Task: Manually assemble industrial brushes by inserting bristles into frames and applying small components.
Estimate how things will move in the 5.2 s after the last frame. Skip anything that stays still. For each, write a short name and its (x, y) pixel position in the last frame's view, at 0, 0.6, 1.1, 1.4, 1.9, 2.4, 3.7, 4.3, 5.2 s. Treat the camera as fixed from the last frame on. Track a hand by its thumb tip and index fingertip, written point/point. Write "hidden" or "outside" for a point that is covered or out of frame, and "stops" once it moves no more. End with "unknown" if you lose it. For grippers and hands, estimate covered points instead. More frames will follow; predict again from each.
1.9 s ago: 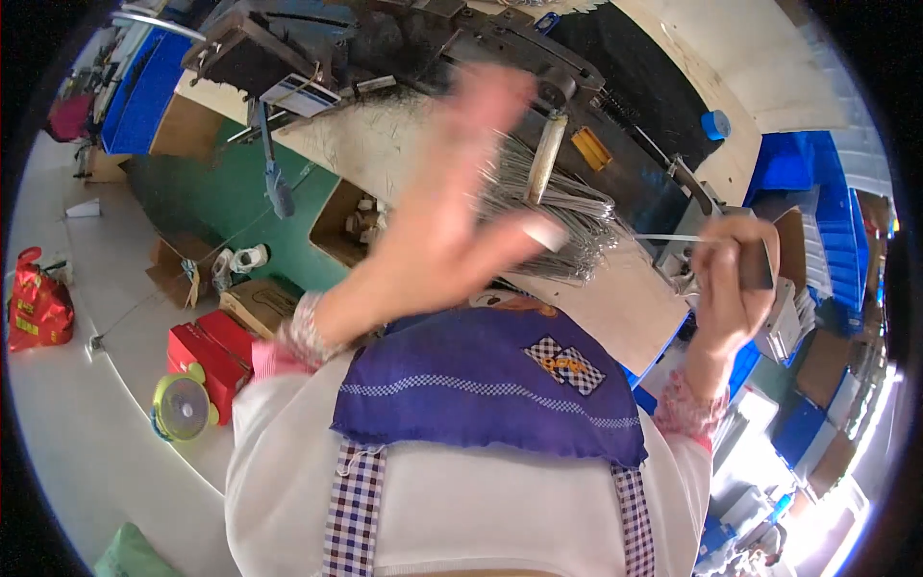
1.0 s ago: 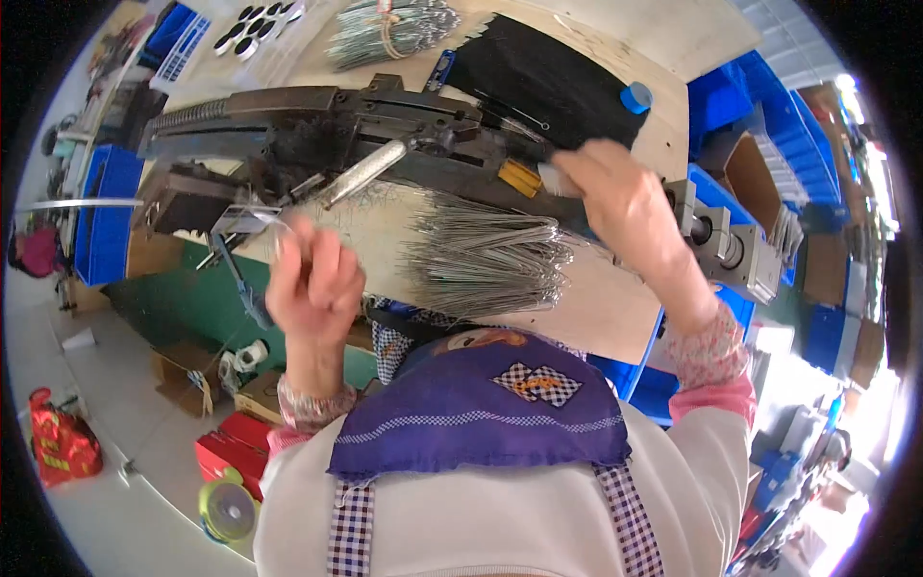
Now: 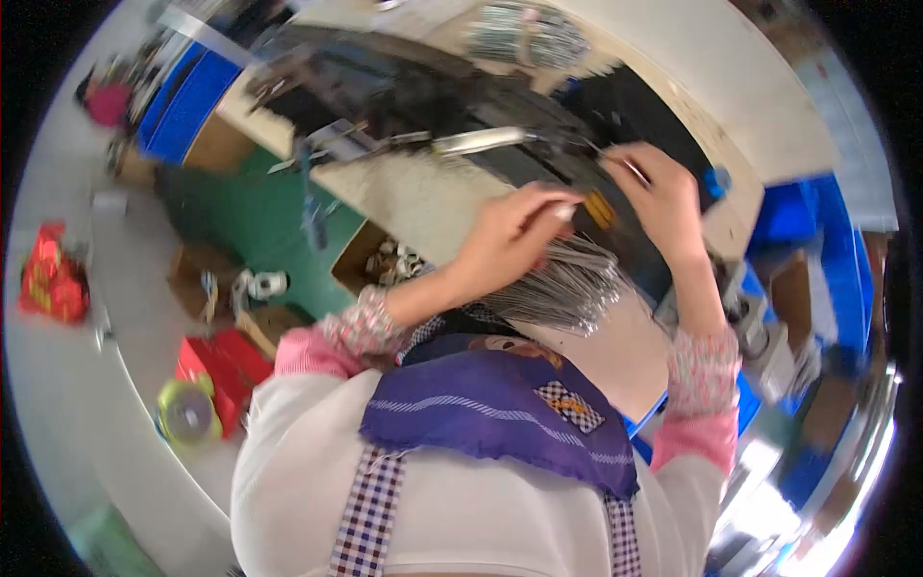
silver lever handle: (480, 140) (485, 136) (541, 204) (541, 204) (539, 191) (542, 209) stops
small flat metal plate: hidden (580, 172) (621, 195) (645, 210) (682, 236) (634, 269) (629, 293) (620, 301) (616, 297)
yellow comb block: (598, 209) (598, 209) (587, 194) (603, 204) (669, 271) (603, 277) (601, 302) (588, 314) (585, 311)
small black bristle tuft: hidden hidden hidden hidden hidden hidden (388, 147) (362, 211) hidden
thin folded metal wire: (620, 162) (623, 171) (625, 180) stops
left hand: (564, 211)/(577, 210) (462, 97)/(497, 137) (491, 195)/(489, 213) (388, 142)/(408, 158) (550, 234)/(555, 262) (315, 210)/(279, 183) (387, 159)/(399, 169) (348, 214)/(354, 211) (342, 157)/(354, 162)
right hand: (612, 166)/(616, 153) (603, 173)/(607, 167) (605, 214)/(598, 197) (613, 199)/(624, 195) (677, 250)/(685, 258) (610, 262)/(617, 266) (603, 283)/(610, 290) (593, 294)/(600, 299) (590, 290)/(597, 299)

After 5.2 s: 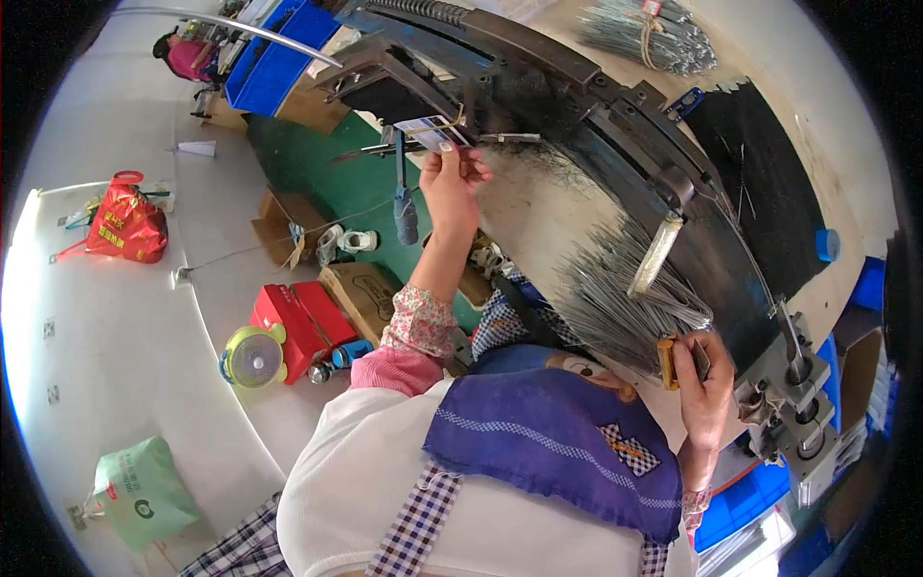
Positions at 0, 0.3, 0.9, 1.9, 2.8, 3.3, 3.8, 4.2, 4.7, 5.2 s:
blue lever with wrapped grip: (405, 218) (405, 218) (337, 201) (401, 219) (401, 219) (401, 219) (395, 219) (394, 217) (423, 209) (414, 217)
small flat metal plate: (701, 359) (701, 364) (699, 369) (699, 372) (730, 318) (715, 323) (696, 328) (677, 334) (622, 250) (571, 188)
yellow comb block: (668, 362) (667, 366) (665, 370) (666, 373) (709, 304) (711, 276) (711, 276) (711, 276) hidden hidden
long flat metal strip: (375, 149) (375, 149) (375, 149) (375, 149) (375, 149) (375, 149) (375, 149) (375, 149) (375, 149) (414, 146)
small black bristle tuft: hidden hidden hidden (488, 127) (458, 212) hidden hidden hidden hidden hidden
left hand: (444, 142)/(457, 148) (440, 142)/(456, 148) (348, 198)/(312, 174) (484, 134)/(504, 152) (458, 224)/(474, 241) (440, 254)/(418, 249) (408, 220)/(385, 197) (409, 220)/(383, 194) (431, 221)/(412, 191) (358, 159)/(359, 154)
right hand: (678, 344)/(683, 355) (677, 350)/(682, 358) (675, 353)/(679, 360) (677, 356)/(681, 365) (721, 305)/(729, 305) (733, 291)/(737, 281) (723, 297)/(728, 286) (666, 301)/(670, 280) (555, 146)/(551, 137) (555, 141)/(558, 143)

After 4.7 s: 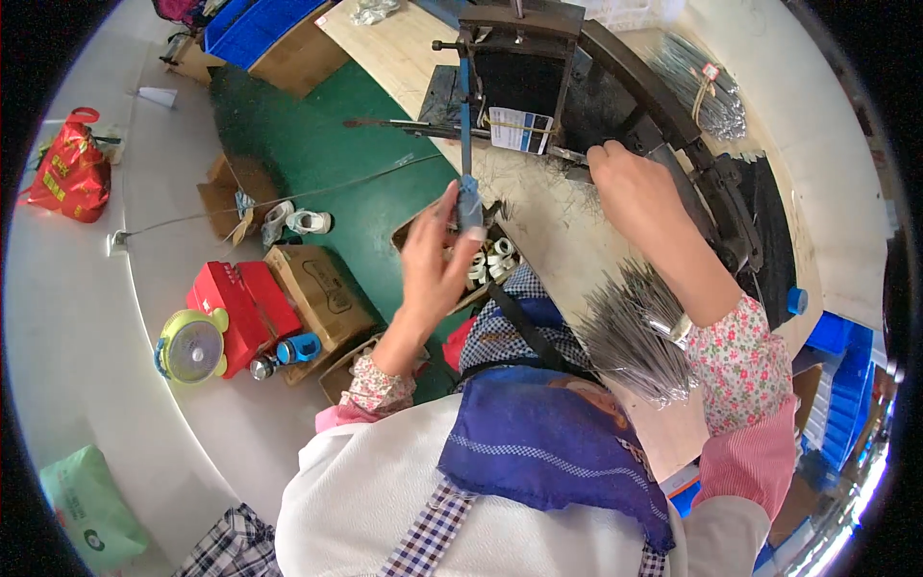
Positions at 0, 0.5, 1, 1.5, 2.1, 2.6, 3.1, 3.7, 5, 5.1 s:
small flat metal plate: (670, 293) (626, 222) (582, 166) (584, 168) (603, 169) (619, 163) (622, 210) (608, 209) (618, 165) (620, 166)
long flat metal strip: (411, 125) (437, 129) (431, 132) (413, 130) (292, 131) (323, 168) (413, 208) (448, 226) (337, 133) (307, 113)
left hand: (465, 220)/(451, 181) (370, 129)/(373, 123) (359, 128)/(368, 120) (334, 132)/(341, 126) (266, 197)/(276, 205) (285, 253)/(296, 247) (308, 259)/(312, 230) (344, 252)/(348, 219) (269, 156)/(273, 147) (280, 150)/(286, 142)
right hand: (613, 175)/(610, 165) (611, 170)/(610, 172) (607, 171)/(604, 171) (612, 177)/(609, 172) (613, 170)/(622, 171) (612, 165)/(621, 149) (588, 224)/(582, 201) (564, 231)/(566, 211) (614, 169)/(626, 167) (616, 169)/(628, 167)

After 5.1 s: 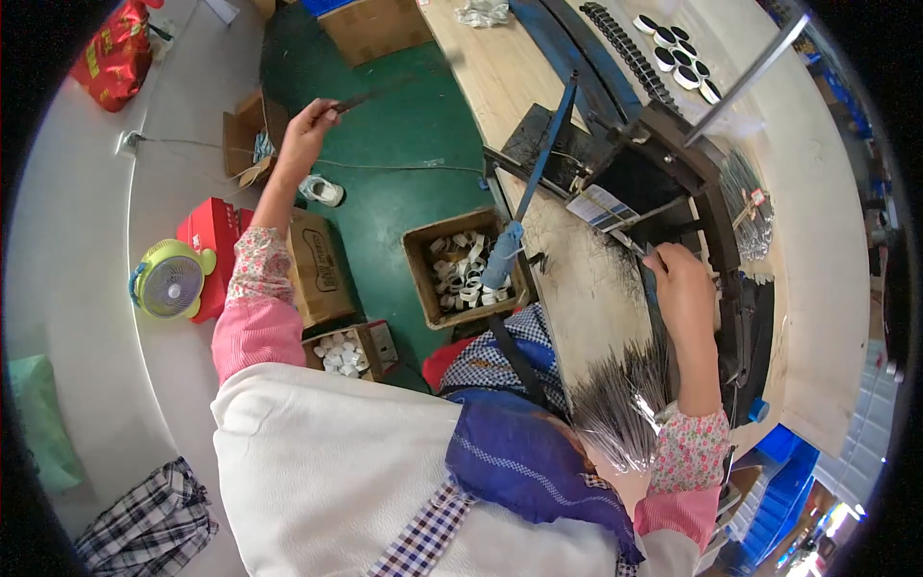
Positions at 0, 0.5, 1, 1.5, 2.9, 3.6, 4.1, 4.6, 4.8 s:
blue lever with wrapped grip: (502, 255) (502, 255) (502, 255) (502, 255) (502, 255) (502, 255) (502, 255) (484, 237) (463, 228)
small flat metal plate: (655, 257) (666, 267) (664, 267) (664, 264) (669, 264) (671, 268) (665, 270) hidden hidden
long flat metal strip: (378, 89) (404, 94) (470, 112) (414, 144) (422, 126) (452, 126) (491, 153) (483, 145) (496, 155)
left hand: (337, 115)/(345, 110) (485, 142)/(493, 144) (442, 159)/(436, 161) (344, 146)/(343, 145) (345, 111)/(343, 109) (367, 95)/(368, 90) (416, 121)/(419, 114) (422, 120)/(427, 114) (429, 121)/(437, 118)
right hand: (650, 259)/(661, 260) (657, 265)/(668, 262) (657, 265)/(668, 264) (657, 265)/(665, 261) (659, 265)/(670, 265) (660, 265)/(672, 266) (645, 265)/(656, 260) (471, 239)/(485, 255) (525, 259)/(536, 263)

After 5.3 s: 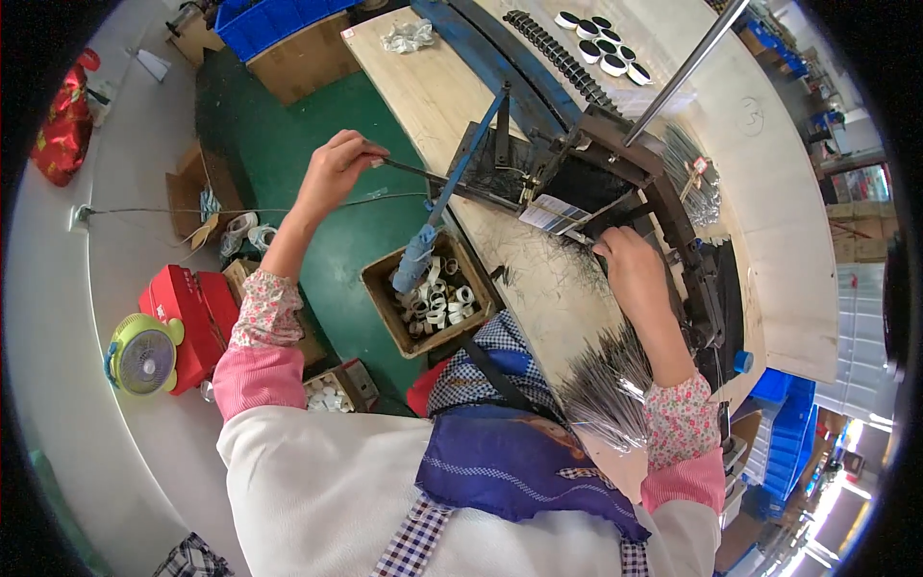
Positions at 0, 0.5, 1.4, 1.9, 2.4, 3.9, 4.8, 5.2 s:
long flat metal strip: (446, 182) (437, 182) hidden hidden (377, 168) (439, 179) (450, 188) (415, 175)
left hand: (372, 161)/(383, 153) (376, 163)/(375, 159) (312, 156)/(317, 147) (457, 60)/(443, 56) (397, 93)/(401, 84) (360, 155)/(374, 152) (377, 167)/(378, 165) (341, 159)/(345, 158)
right hand: (600, 246)/(609, 247) (598, 249)/(604, 249) (580, 296)/(572, 288) (582, 298)/(580, 289) (594, 261)/(594, 251) (596, 246)/(603, 244) (591, 249)/(595, 248) (597, 249)/(594, 248)

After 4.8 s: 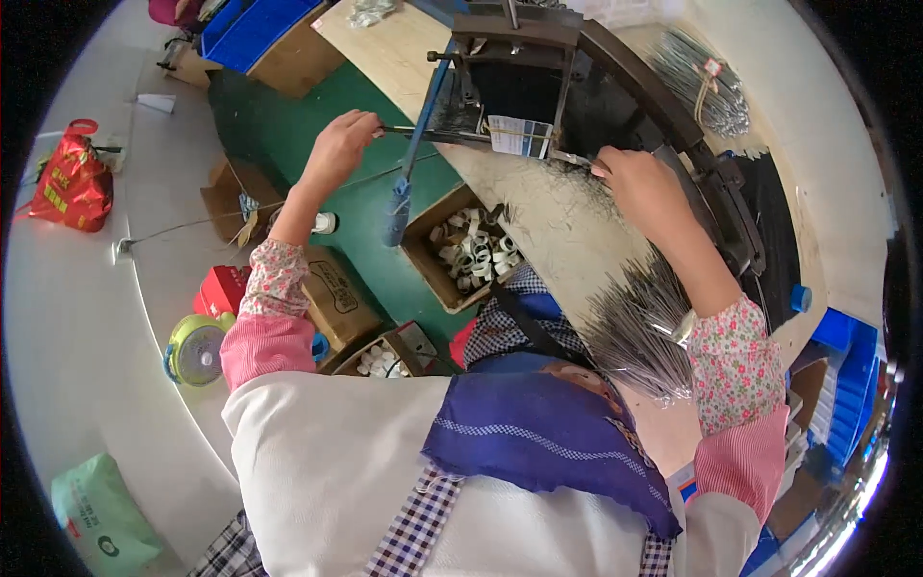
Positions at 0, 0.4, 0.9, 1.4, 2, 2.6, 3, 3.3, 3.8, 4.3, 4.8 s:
blue lever with wrapped grip: (398, 212) (398, 212) (398, 212) (406, 216) (359, 183) (477, 209) (479, 218) stops
small flat metal plate: (600, 167) (599, 166) (590, 161) (601, 164) hidden hidden (723, 307) stops
long flat metal strip: (447, 136) (411, 132) (438, 135) (415, 129) stops
small black bristle tuft: hidden hidden hidden hidden hidden hidden hidden (564, 140) (547, 182) (482, 247) hidden
left hand: (368, 134)/(367, 131) (334, 136)/(337, 134) (369, 131)/(372, 121) (378, 188)/(417, 193) (367, 181)/(345, 152) (510, 219)/(492, 190) (543, 137)/(560, 169) (562, 144)/(569, 164) (544, 192)/(551, 209) (479, 258)/(487, 277) (429, 230)/(422, 210)
right hand: (601, 170)/(608, 168) (608, 169)/(607, 169) (603, 165)/(605, 166) (597, 165)/(607, 168) (635, 188)/(627, 171) (710, 368)/(707, 353) (717, 300)/(731, 299) (712, 299)/(723, 300) stops

